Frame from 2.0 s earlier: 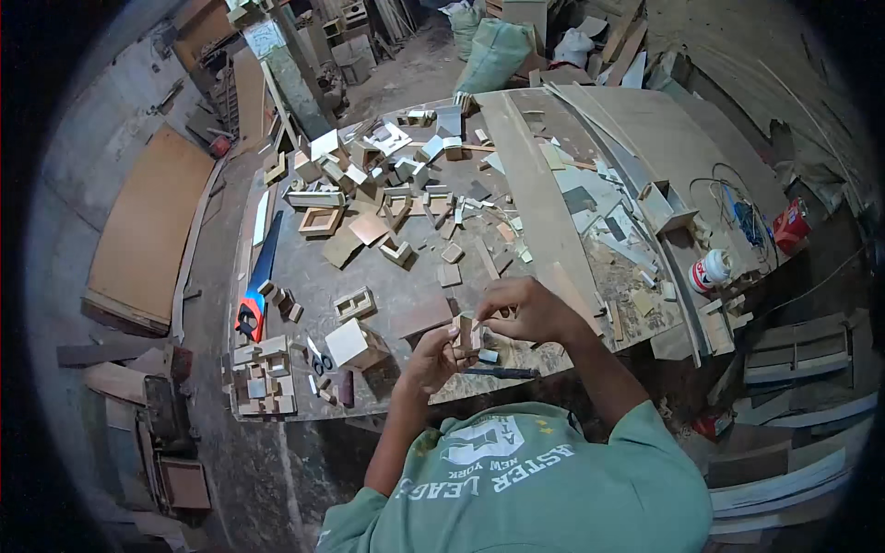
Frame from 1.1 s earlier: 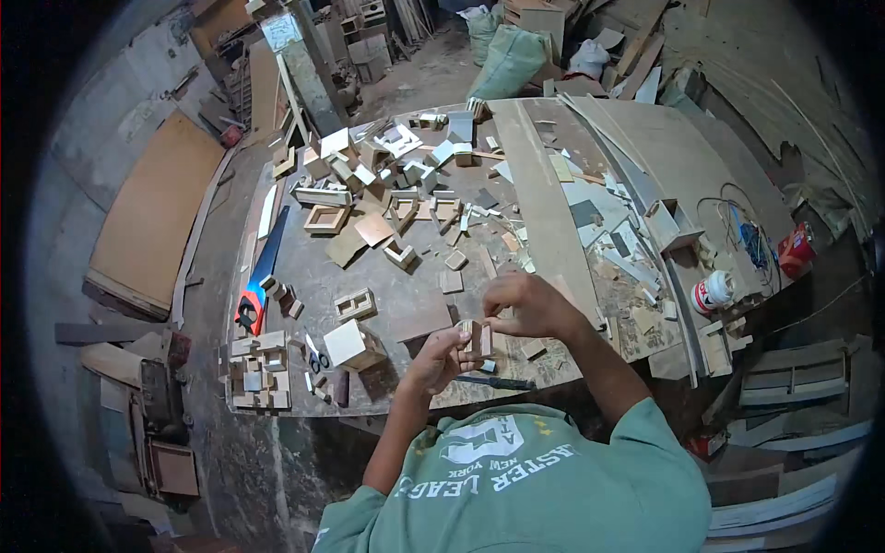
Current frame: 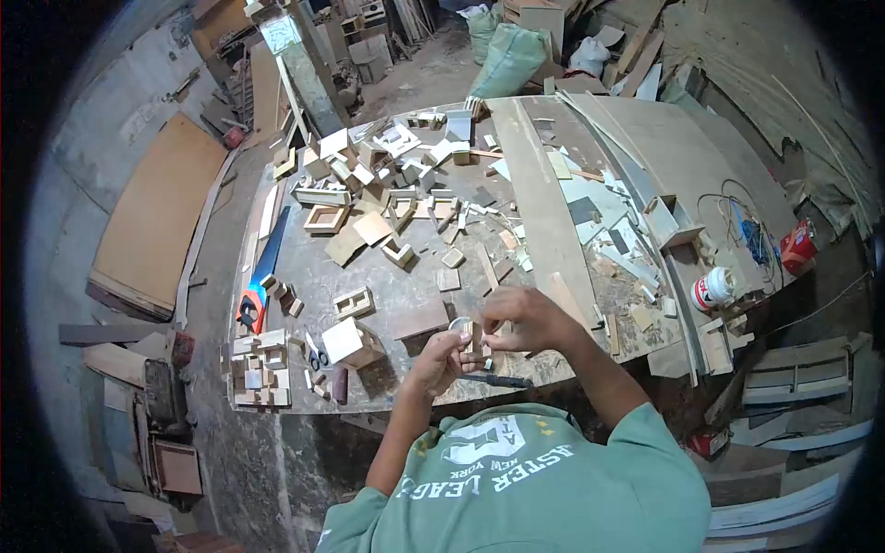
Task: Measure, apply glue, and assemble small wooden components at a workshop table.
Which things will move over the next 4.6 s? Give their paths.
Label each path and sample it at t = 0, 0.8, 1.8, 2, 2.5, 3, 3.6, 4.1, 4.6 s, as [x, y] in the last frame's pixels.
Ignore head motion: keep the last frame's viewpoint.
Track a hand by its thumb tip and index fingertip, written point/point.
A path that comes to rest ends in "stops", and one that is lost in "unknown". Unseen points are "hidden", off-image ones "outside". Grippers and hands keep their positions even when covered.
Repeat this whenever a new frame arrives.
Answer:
right hand: [492, 339]/[498, 329] [495, 333]/[502, 324] [500, 340]/[505, 331] [502, 332]/[507, 323] [504, 332]/[511, 323] [502, 329]/[503, 321] [500, 332]/[499, 321] [504, 334]/[505, 321] [510, 337]/[512, 324]

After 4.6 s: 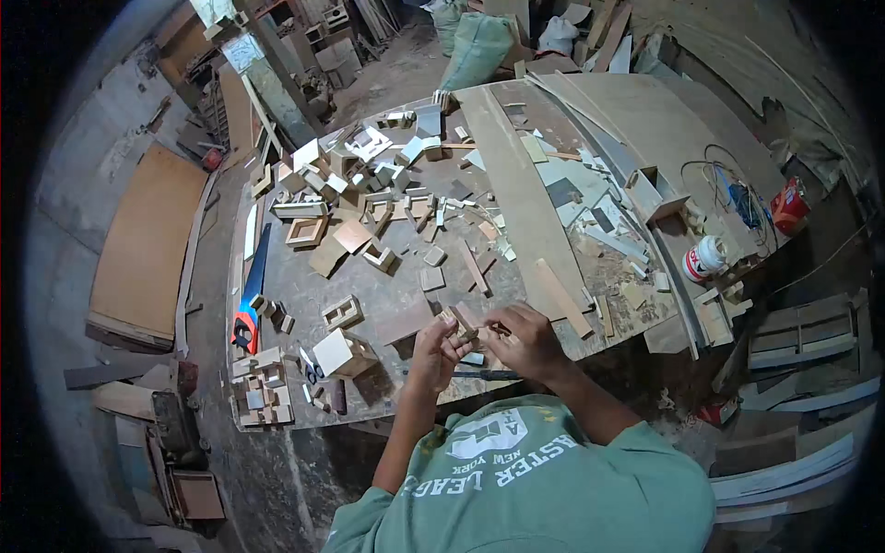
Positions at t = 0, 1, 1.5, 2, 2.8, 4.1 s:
small wooden box assembly: [459, 326] [461, 331] [460, 332] [463, 332] [472, 336] [482, 337]
thin wooden glue stick: [491, 329] [491, 332] [491, 335] [497, 338] [506, 339] [532, 317]
left hand: [446, 322]/[459, 317] [454, 327]/[462, 322] [451, 328]/[461, 321] [456, 329]/[465, 322] [466, 331]/[475, 325] [489, 349]/[483, 324]
right hand: [492, 333]/[491, 320] [493, 336]/[493, 325] [494, 339]/[493, 328] [495, 343]/[496, 335] [503, 342]/[505, 333] [530, 321]/[527, 314]

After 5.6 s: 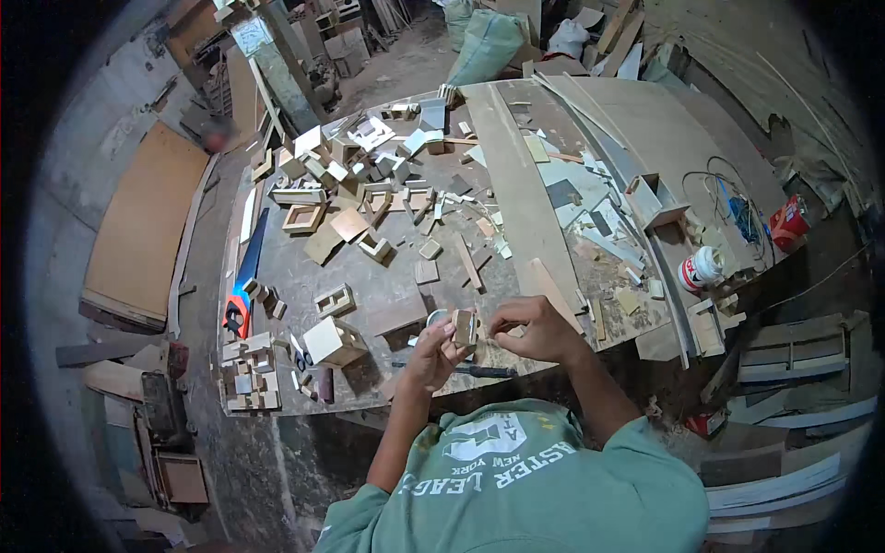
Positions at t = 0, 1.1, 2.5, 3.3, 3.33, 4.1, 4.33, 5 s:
right hand: [500, 335]/[496, 329] [496, 333]/[477, 318] [498, 336]/[479, 321] [481, 347]/[484, 335] [481, 347]/[484, 335] [493, 331]/[496, 319] [488, 340]/[492, 328] [493, 332]/[498, 320]

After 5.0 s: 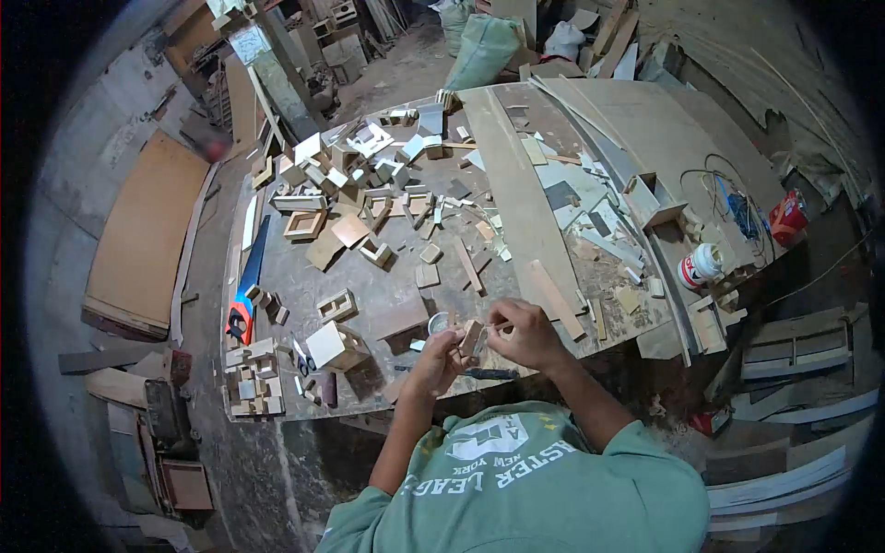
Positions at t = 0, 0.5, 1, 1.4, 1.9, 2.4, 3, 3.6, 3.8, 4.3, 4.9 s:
thin wooden glue stick: [499, 326] [504, 324] [503, 328] [503, 328] [503, 338] [498, 347] [506, 329] [503, 337] [495, 344] [494, 351] [501, 341]
right hand: [493, 333]/[497, 321] [498, 330]/[501, 318] [496, 333]/[501, 320] [496, 332]/[501, 320] [494, 343]/[499, 329] [491, 351]/[494, 337] [496, 339]/[501, 322] [494, 342]/[499, 325] [491, 344]/[494, 328] [489, 352]/[490, 337] [495, 346]/[496, 330]

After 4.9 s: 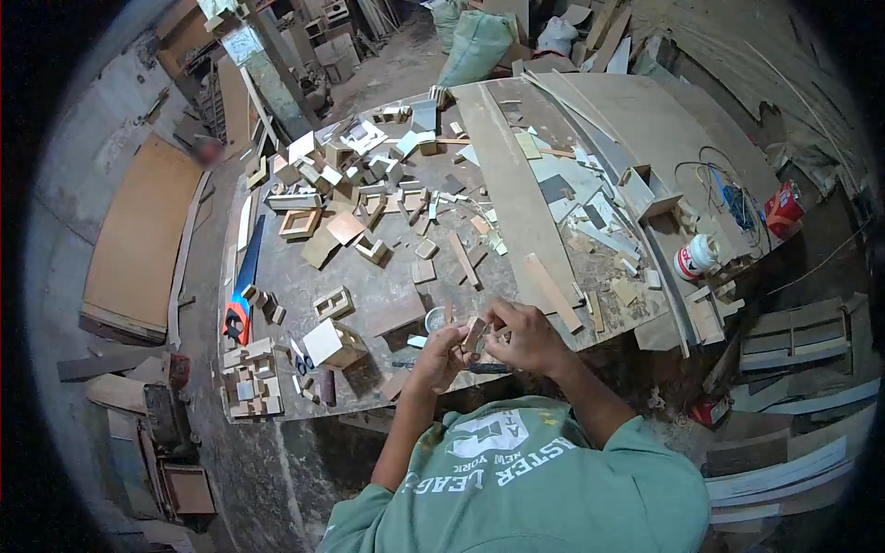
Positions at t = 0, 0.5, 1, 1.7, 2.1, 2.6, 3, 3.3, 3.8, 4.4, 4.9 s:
small wooden box assembly: [474, 335] [477, 336] [479, 338] [480, 340] [482, 339] [481, 339] [479, 337] [481, 337] [485, 329] [493, 329] [494, 330]
thin wooden glue stick: [499, 333] [507, 323] [508, 326] [511, 330] [511, 329] [511, 326] [505, 340] [514, 322] [532, 318] stops
left hand: [463, 327]/[478, 327] [464, 331]/[481, 330] [465, 331]/[483, 327] [468, 332]/[485, 329] [469, 332]/[485, 328] [470, 331]/[486, 328] [465, 328]/[484, 325] [466, 331]/[483, 328] [479, 343]/[485, 317] [490, 347]/[488, 316] [490, 347]/[489, 315]
right hand: [493, 338]/[494, 322] [497, 330]/[500, 311] [498, 333]/[502, 315] [502, 334]/[507, 317] [503, 334]/[507, 318] [504, 331]/[508, 314] [496, 345]/[500, 327] [507, 328]/[512, 311] [520, 321]/[528, 311] [516, 328]/[515, 319] [519, 325]/[520, 318]

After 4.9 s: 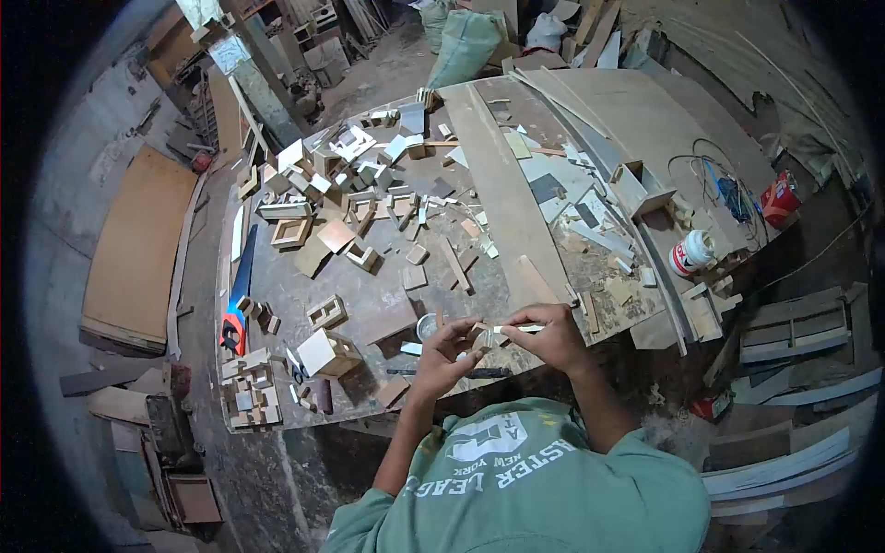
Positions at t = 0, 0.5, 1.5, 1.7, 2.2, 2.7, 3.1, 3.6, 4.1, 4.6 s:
small wooden box assembly: [484, 337] [482, 340] [485, 348] [486, 348] [485, 348] [485, 350] [485, 347] [447, 323] stops
thin wooden glue stick: [519, 329] [519, 327] [516, 330] [515, 328] [514, 325] [513, 331] [518, 324] [508, 319] [491, 323] [490, 323]
left hand: [480, 355]/[478, 322] [478, 358]/[482, 325] [478, 365]/[489, 333] [477, 365]/[489, 333] [475, 366]/[488, 335] [473, 367]/[487, 334] [474, 364]/[487, 328] [431, 322]/[445, 314] [431, 321]/[447, 315] [434, 321]/[452, 312]
right hand: [508, 332]/[510, 324] [507, 337]/[509, 328] [509, 344]/[508, 334] [509, 343]/[508, 332] [507, 341]/[507, 331] [507, 345]/[506, 335] [511, 338]/[509, 328] [499, 329]/[502, 319] [484, 330]/[487, 318] [481, 329]/[483, 318]

